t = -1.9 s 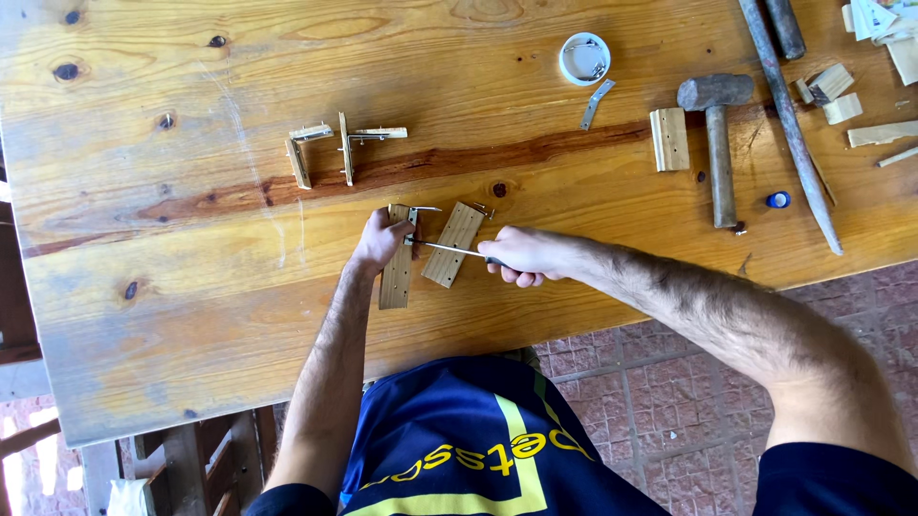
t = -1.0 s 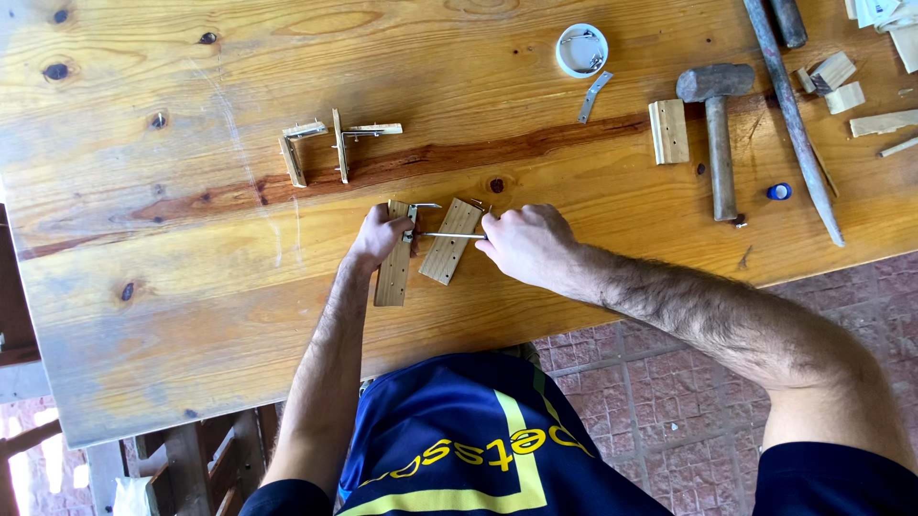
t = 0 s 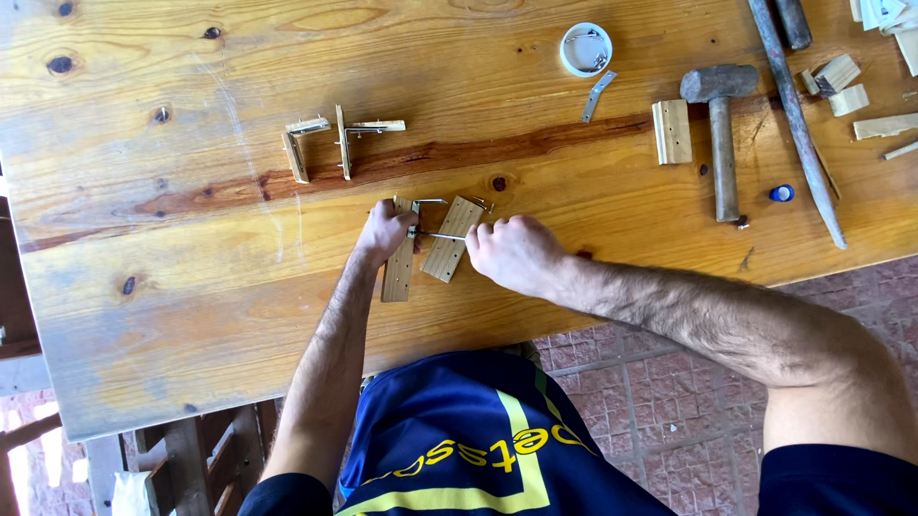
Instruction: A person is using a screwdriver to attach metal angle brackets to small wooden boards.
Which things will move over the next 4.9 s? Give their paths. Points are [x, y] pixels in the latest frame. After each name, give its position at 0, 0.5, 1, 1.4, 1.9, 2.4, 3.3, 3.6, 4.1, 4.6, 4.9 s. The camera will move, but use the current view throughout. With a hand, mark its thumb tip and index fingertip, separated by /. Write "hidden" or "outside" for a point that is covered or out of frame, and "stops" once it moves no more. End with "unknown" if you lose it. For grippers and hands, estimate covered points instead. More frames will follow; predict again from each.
right hand: [487, 239]/[485, 238] [475, 250]/[505, 257] [480, 238]/[499, 238] [479, 245]/[495, 244] [484, 246]/[487, 247] [477, 247]/[502, 251] [472, 249]/[494, 248] [478, 237]/[493, 243] [470, 246]/[499, 245] [479, 229]/[492, 231] [474, 233]/[489, 225]

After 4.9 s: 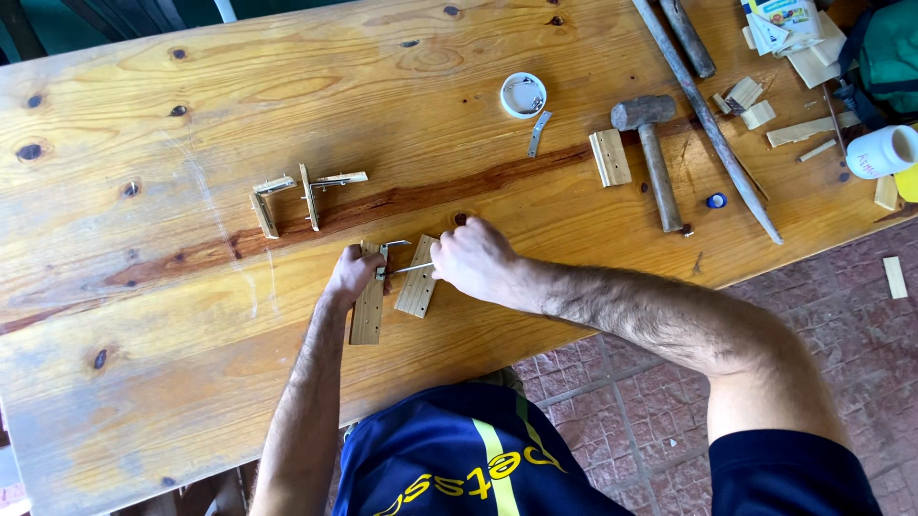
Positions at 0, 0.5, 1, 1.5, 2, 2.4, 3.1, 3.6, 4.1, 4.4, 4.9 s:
screwdriver with black and green handle: [433, 264] [437, 263] [418, 264] [432, 268] [411, 267] [426, 267] stops
right hand: [440, 265]/[454, 256] [444, 268]/[461, 267] [434, 254]/[437, 252] [433, 277]/[455, 265] [428, 252]/[432, 252] [439, 262]/[449, 262] [441, 281]/[450, 258] [437, 255]/[440, 248] [447, 256]/[452, 256] stops

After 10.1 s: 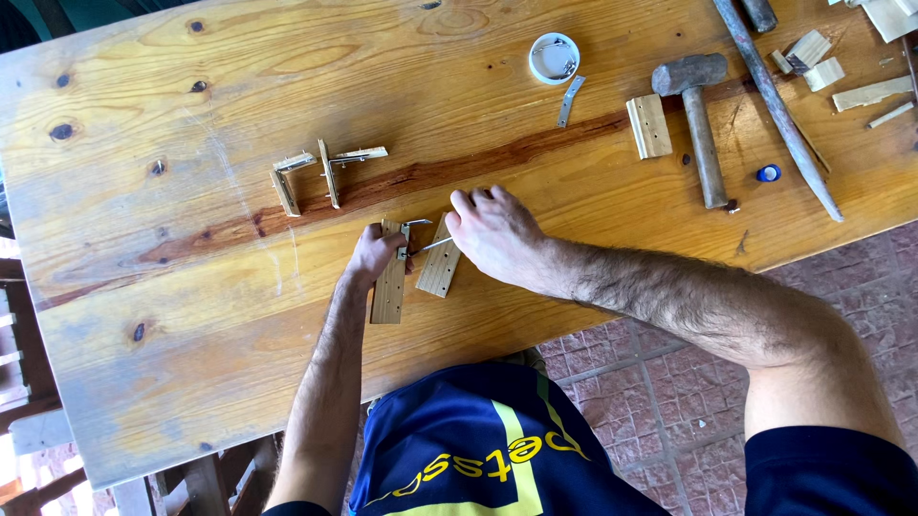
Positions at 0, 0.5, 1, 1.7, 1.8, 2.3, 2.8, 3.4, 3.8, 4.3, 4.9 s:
screwdriver with black and green handle: [452, 239] [460, 245] [497, 187] [485, 206] stops
small metal screw: hidden hidden hidden hidden hidden hidden [463, 248] [492, 245] [483, 228] hidden hidden
left hand: [411, 243]/[409, 243] [417, 243]/[412, 244] [410, 244]/[408, 244] [407, 243]/[402, 249] [406, 243]/[402, 249] [403, 239]/[402, 224] [402, 235]/[394, 205] [400, 232]/[398, 217] [469, 223]/[466, 217] [472, 226]/[471, 207] [472, 228]/[480, 213]
right hand: [467, 236]/[469, 228] [480, 233]/[471, 227] [508, 192]/[511, 185] [450, 241]/[453, 237] [430, 253]/[434, 249] [412, 259]/[418, 249] [462, 252]/[465, 248] [495, 249]/[497, 244] [489, 231]/[488, 224] [484, 226]/[484, 226] [492, 228]/[494, 229]

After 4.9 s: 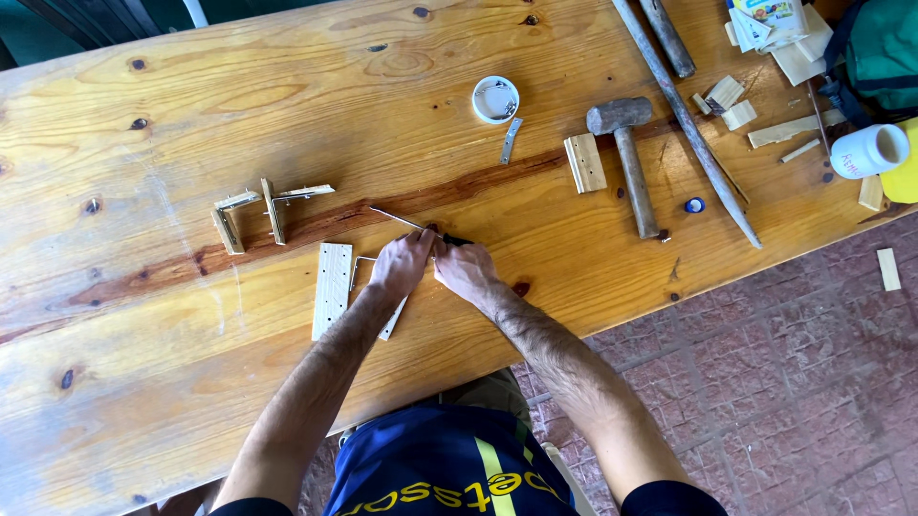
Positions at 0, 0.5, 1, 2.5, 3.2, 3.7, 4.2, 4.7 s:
drilled wooden board: [392, 315] [392, 315] [392, 315] [392, 315] [392, 315] [392, 315] [407, 287] [409, 279]
left hand: [423, 257]/[430, 242] [426, 249]/[428, 236] [419, 251]/[418, 236] [489, 113]/[493, 104] [473, 112]/[482, 104] [422, 192]/[427, 182] [393, 289]/[388, 276] [417, 302]/[394, 278]
right hand: [441, 257]/[442, 258] [441, 260]/[447, 264] [436, 252]/[433, 255] [508, 104]/[509, 103] [514, 84]/[515, 83] [468, 164]/[468, 166] [419, 274]/[418, 247] [421, 275]/[427, 250]

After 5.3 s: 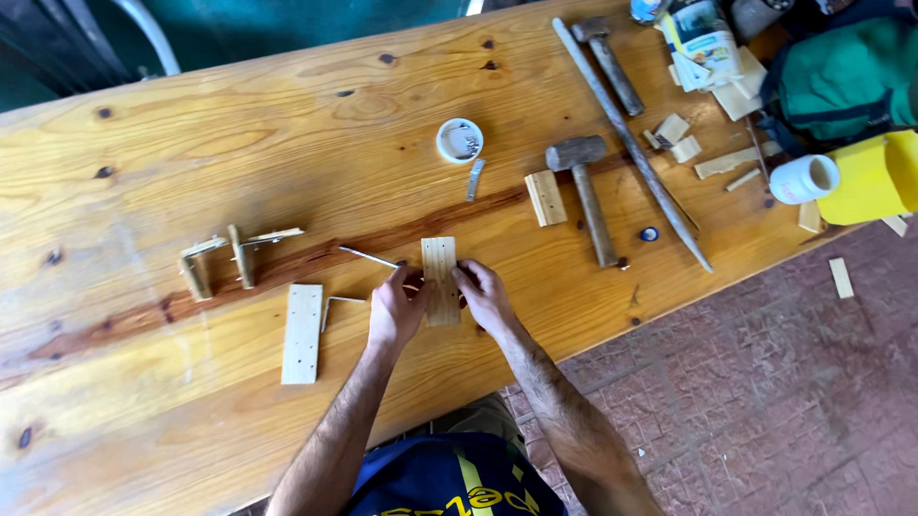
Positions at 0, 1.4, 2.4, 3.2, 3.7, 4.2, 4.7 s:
drilled wooden board: [303, 334] [303, 334] [303, 334] [303, 334] [290, 336] [290, 329] [346, 283]
drilled wooden board: [440, 281] [553, 207] [536, 223] stops
left hand: [432, 285]/[422, 275] [538, 212]/[529, 206] [486, 248]/[481, 237] [289, 346]/[286, 335] [286, 346]/[277, 331] [288, 344]/[280, 324] [337, 300]/[332, 287]
right hand: [456, 269]/[452, 270] [552, 209]/[553, 204] [513, 223]/[511, 222] [335, 341]/[333, 340] [304, 345]/[313, 339] [307, 332]/[317, 326] [365, 276]/[367, 268]

